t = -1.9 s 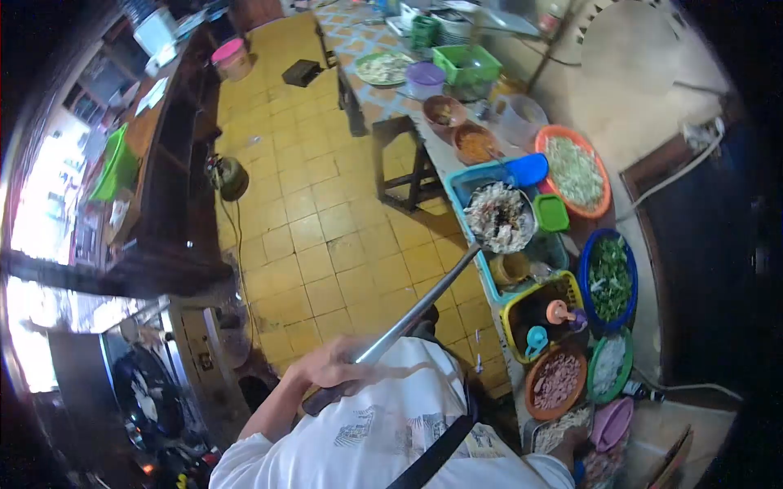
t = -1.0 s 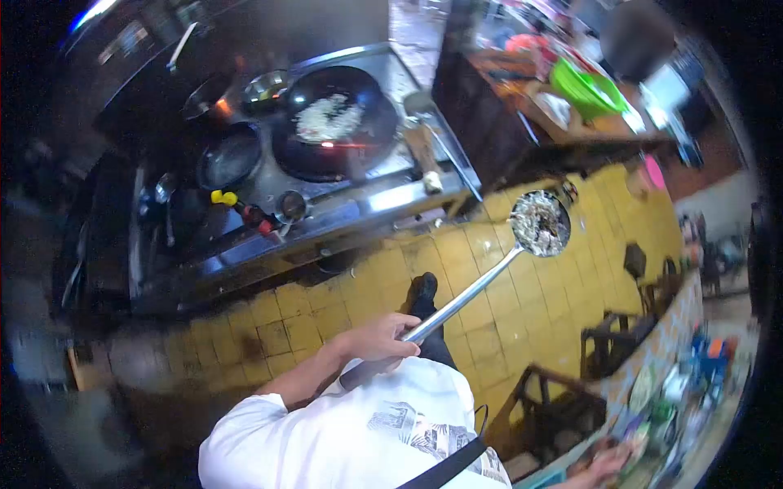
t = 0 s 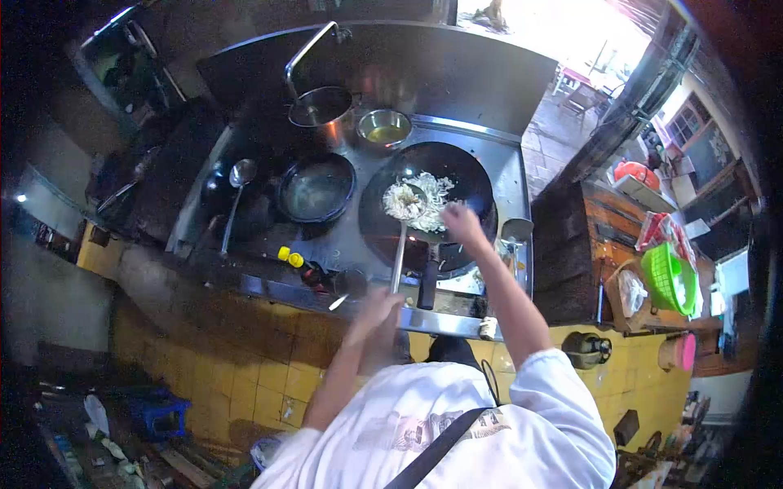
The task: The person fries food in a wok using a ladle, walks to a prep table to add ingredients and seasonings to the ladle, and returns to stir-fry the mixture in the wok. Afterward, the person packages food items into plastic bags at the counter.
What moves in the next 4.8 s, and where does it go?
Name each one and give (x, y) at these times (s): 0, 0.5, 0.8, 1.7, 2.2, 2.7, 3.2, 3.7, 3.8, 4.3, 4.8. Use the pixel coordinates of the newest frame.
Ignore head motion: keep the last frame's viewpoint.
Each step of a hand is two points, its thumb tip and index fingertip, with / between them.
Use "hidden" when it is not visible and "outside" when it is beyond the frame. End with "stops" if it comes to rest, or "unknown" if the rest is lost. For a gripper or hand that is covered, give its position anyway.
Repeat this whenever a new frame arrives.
long-handled steel ladle: (401, 238) (450, 216) (463, 215) (469, 252) (485, 221) (468, 211) (466, 245) (485, 215) (478, 224) (450, 229) (467, 240)
black wok with handle: (434, 193) (432, 195) (434, 195) (430, 214) (435, 225) (429, 194) (429, 203) (431, 220) (430, 215) (429, 194) (433, 228)
left hand: (402, 294)/(399, 301) (428, 276)/(412, 271) (433, 295)/(421, 293) (461, 285)/(460, 289) (466, 325)/(464, 329) (440, 282)/(437, 284) (453, 294)/(454, 298) (463, 316)/(461, 322) (454, 302)/(450, 308) (447, 277)/(445, 283) (470, 303)/(471, 313)
right hand: (442, 215)/(447, 216) (462, 283)/(466, 267) (485, 282)/(490, 262) (534, 309)/(529, 290) (533, 278)/(528, 259) (488, 257)/(490, 256) (533, 296)/(520, 270) (537, 262)/(529, 248) (517, 261)/(511, 253) (487, 261)/(488, 252) (538, 292)/(523, 269)

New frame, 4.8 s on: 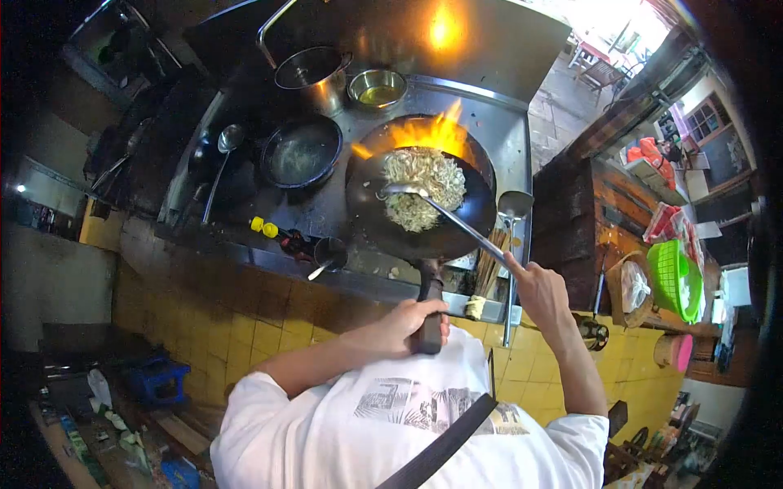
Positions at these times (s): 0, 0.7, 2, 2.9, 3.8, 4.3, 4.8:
long-handled steel ladle: (449, 215) (467, 194) (472, 215) (484, 184) (464, 209) (465, 187) (446, 185)
black wok with handle: (421, 196) (423, 160) (435, 175) (431, 155) (423, 187) (420, 159) (420, 160)
left hand: (444, 289)/(444, 300) (420, 257)/(417, 254) (430, 265)/(426, 274) (423, 255)/(420, 253) (437, 304)/(433, 298) (421, 255)/(418, 255) (426, 251)/(426, 258)
right hand: (527, 282)/(511, 253) (499, 229)/(499, 225) (523, 276)/(512, 243) (497, 223)/(499, 223) (521, 275)/(511, 244) (498, 222)/(499, 220) (475, 225)/(480, 222)

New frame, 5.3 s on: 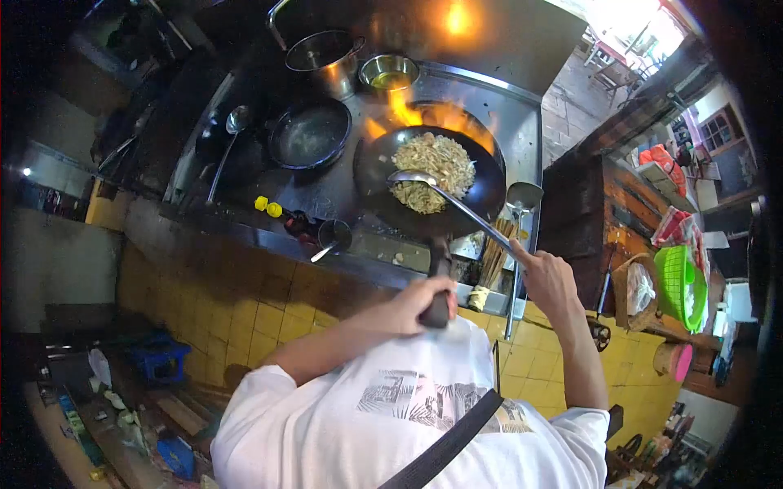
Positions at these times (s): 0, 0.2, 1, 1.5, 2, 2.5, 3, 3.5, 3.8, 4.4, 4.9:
long-handled steel ladle: (456, 203) (462, 207) (499, 179) (458, 192) (465, 182) (449, 184) (479, 167) (448, 173) (470, 159) (453, 204) (476, 176)
black wok with handle: (429, 180) (431, 177) (433, 145) (431, 145) (429, 145) (432, 143) (430, 144) (431, 144) (431, 143) (422, 168) (421, 177)
left hand: (454, 280)/(450, 285) (441, 252)/(439, 262) (425, 241)/(421, 245) (422, 244)/(421, 249) (422, 243)/(421, 247) (424, 243)/(421, 247) (424, 246)/(421, 248) (423, 244)/(419, 248) (425, 243)/(422, 249) (437, 248)/(437, 260) (437, 280)/(433, 289)
right hand: (532, 269)/(515, 238) (525, 267)/(511, 237) (502, 243)/(509, 220) (487, 242)/(492, 229) (479, 227)/(489, 233) (465, 226)/(472, 233) (491, 211)/(501, 216) (467, 218)/(476, 225) (481, 205)/(492, 213) (532, 265)/(519, 240) (526, 250)/(525, 221)

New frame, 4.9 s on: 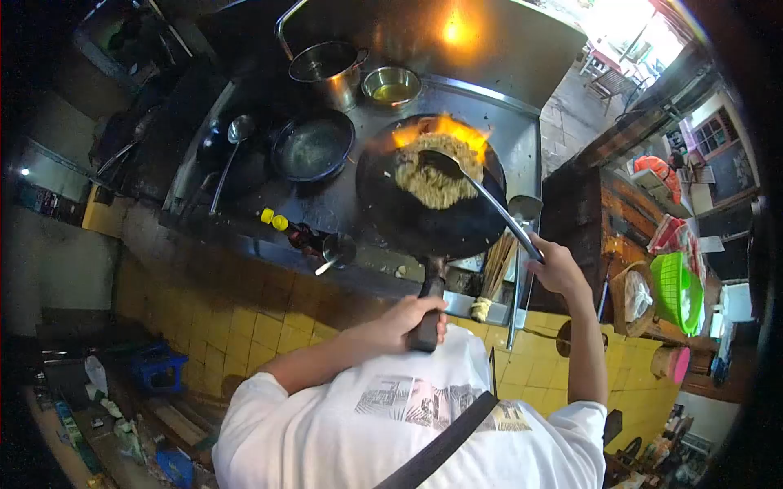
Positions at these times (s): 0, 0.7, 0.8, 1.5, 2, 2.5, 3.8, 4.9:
long-handled steel ladle: (482, 192) (465, 189) (483, 177) (452, 201) (490, 196) (464, 208) (474, 177) (461, 219)
black wok with handle: (431, 193) (431, 157) (431, 157) (427, 159) (431, 158) (427, 185) (437, 158) (441, 195)
left hand: (446, 294)/(442, 303) (429, 251)/(424, 254) (430, 249)/(425, 251) (430, 249)/(425, 255) (432, 249)/(426, 253) (462, 252)/(460, 262) (440, 253)/(435, 254) (451, 276)/(448, 286)
right hand: (530, 263)/(528, 236) (493, 226)/(500, 221) (500, 223)/(507, 222) (476, 255)/(487, 255) (505, 253)/(516, 250) (522, 268)/(524, 253) (492, 223)/(494, 211) (524, 279)/(508, 251)

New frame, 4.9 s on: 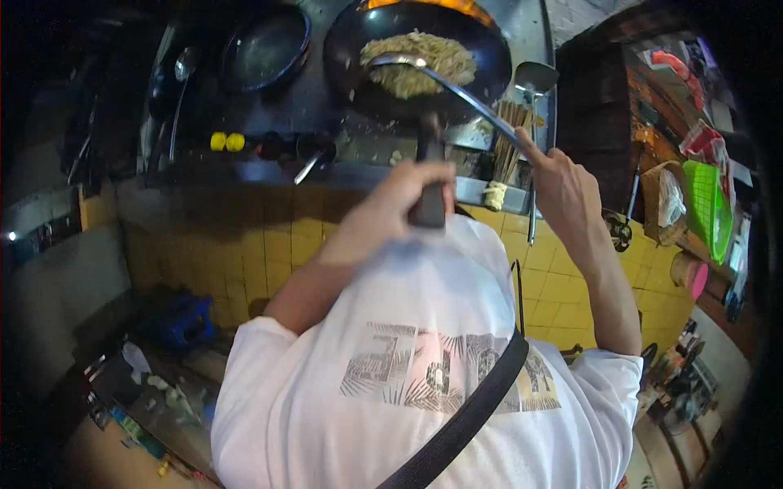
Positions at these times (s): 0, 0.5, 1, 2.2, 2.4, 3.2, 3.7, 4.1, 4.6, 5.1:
long-handled steel ladle: (453, 88) (433, 69) (464, 51) (485, 41) (468, 39) (459, 21) (447, 84) (464, 97) (463, 94) (490, 103)
black wok with handle: (416, 59) (379, 38) (381, 21) (355, 35) (388, 20) (396, 13) (373, 53) (388, 59) (394, 58) (439, 69)
left hand: (448, 164)/(446, 179) (433, 149)/(429, 151) (425, 135)/(421, 135) (440, 181)/(438, 198) (425, 139)/(423, 148) (426, 132)/(426, 138) (434, 123)/(433, 135) (436, 139)/(436, 154) (431, 192)/(430, 212) (443, 218)/(442, 234)
right hand: (549, 167)/(525, 129) (495, 114)/(495, 100) (516, 86)/(513, 80) (565, 145)/(562, 109) (525, 130)/(527, 120) (491, 84)/(505, 90) (566, 161)/(559, 135) (557, 171)/(538, 129) (530, 181)/(521, 152) (523, 190)/(512, 169)

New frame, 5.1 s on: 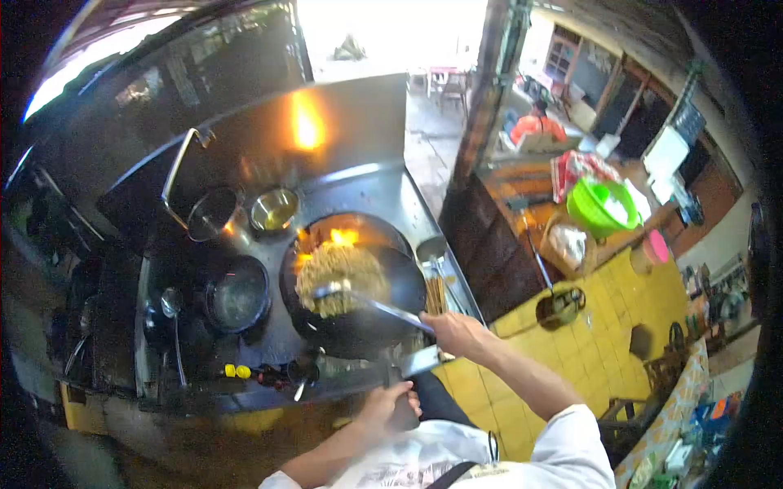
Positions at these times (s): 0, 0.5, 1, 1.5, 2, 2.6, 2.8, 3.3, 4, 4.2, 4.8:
long-handled steel ladle: (377, 306) (406, 312) (425, 261) (525, 302) (586, 293) hidden hidden hidden hidden hidden hidden
black wok with handle: (357, 300) (363, 284) (379, 267) (392, 265) (586, 263) hidden hidden hidden hidden hidden hidden
flat white paper food box: hidden hidden hidden hidden hidden hidden hidden (673, 169) (658, 164) (659, 164) (667, 157)
left hand: (403, 374)/(408, 384) (385, 347)/(388, 355) (378, 338)/(378, 344) (360, 334)/(349, 337) (611, 317)/(606, 310) (672, 277)/(670, 274) (663, 265)/(661, 260) (640, 253)/(636, 254) (649, 250)/(647, 252) (659, 262)/(657, 266) (666, 224)/(662, 228)
right hand: (440, 332)/(429, 324) (449, 324)/(437, 310) (434, 302)/(424, 284) (485, 340)/(480, 330) (627, 400)/(631, 398) (633, 382)/(630, 383) (654, 346)/(651, 347) (684, 226)/(683, 224) (656, 179)/(654, 177) (657, 178)/(656, 177) (667, 164)/(664, 162)

